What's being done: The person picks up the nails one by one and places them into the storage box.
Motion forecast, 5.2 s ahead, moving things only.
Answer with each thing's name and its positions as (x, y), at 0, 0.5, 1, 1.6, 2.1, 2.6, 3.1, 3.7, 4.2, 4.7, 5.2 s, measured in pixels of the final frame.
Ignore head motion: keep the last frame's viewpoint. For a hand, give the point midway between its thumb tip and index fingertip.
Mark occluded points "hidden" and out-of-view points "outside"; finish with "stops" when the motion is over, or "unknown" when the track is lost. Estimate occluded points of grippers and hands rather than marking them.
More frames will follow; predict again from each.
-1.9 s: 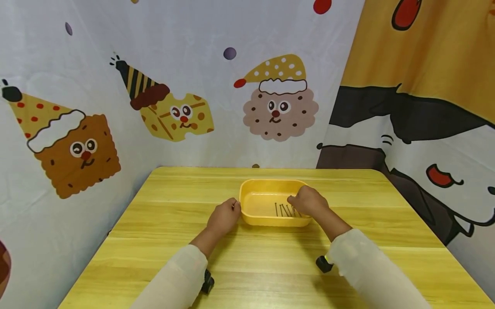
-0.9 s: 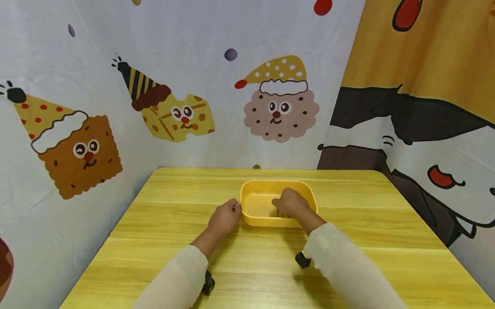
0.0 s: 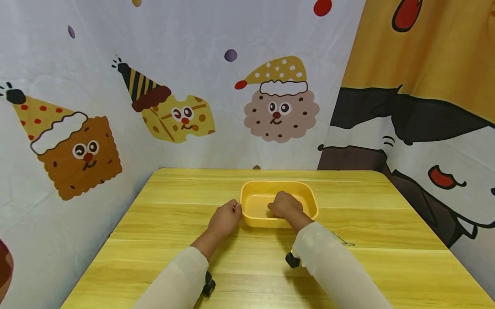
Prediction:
right hand: (275, 210) (276, 211) (277, 211) (286, 207) (299, 207) (317, 210) (338, 226) (342, 237) (341, 238) (344, 234) (335, 218)

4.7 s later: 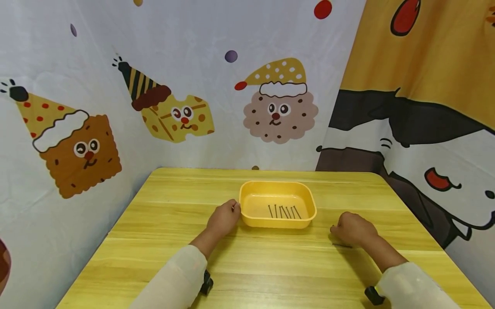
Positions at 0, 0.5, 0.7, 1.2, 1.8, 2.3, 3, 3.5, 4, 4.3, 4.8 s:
right hand: (341, 234) (332, 219) (327, 214) (312, 210) (296, 208) (287, 208) (275, 211) (270, 211) (270, 211) (271, 212) (274, 206)

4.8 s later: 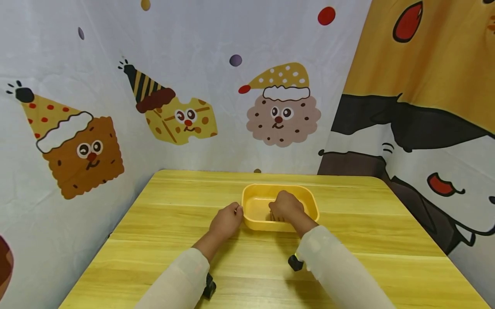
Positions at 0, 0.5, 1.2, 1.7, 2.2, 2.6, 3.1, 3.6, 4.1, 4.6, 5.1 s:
dark metal nail: (313, 230) (313, 230) (313, 230) (313, 230) (313, 230) (312, 228) (317, 227) (327, 224) (318, 208) (297, 210) (283, 211)
right hand: (277, 209) (298, 205) (329, 202) unknown

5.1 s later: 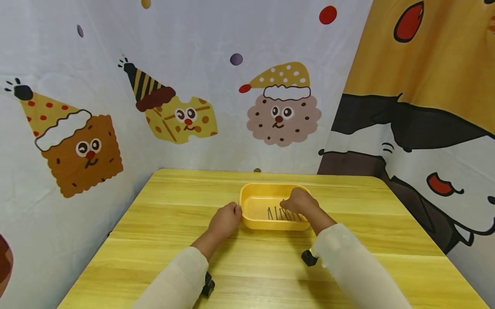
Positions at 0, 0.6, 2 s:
dark metal nail: (285, 211) (271, 213) (262, 212)
right hand: (288, 207) (274, 209) (271, 210)

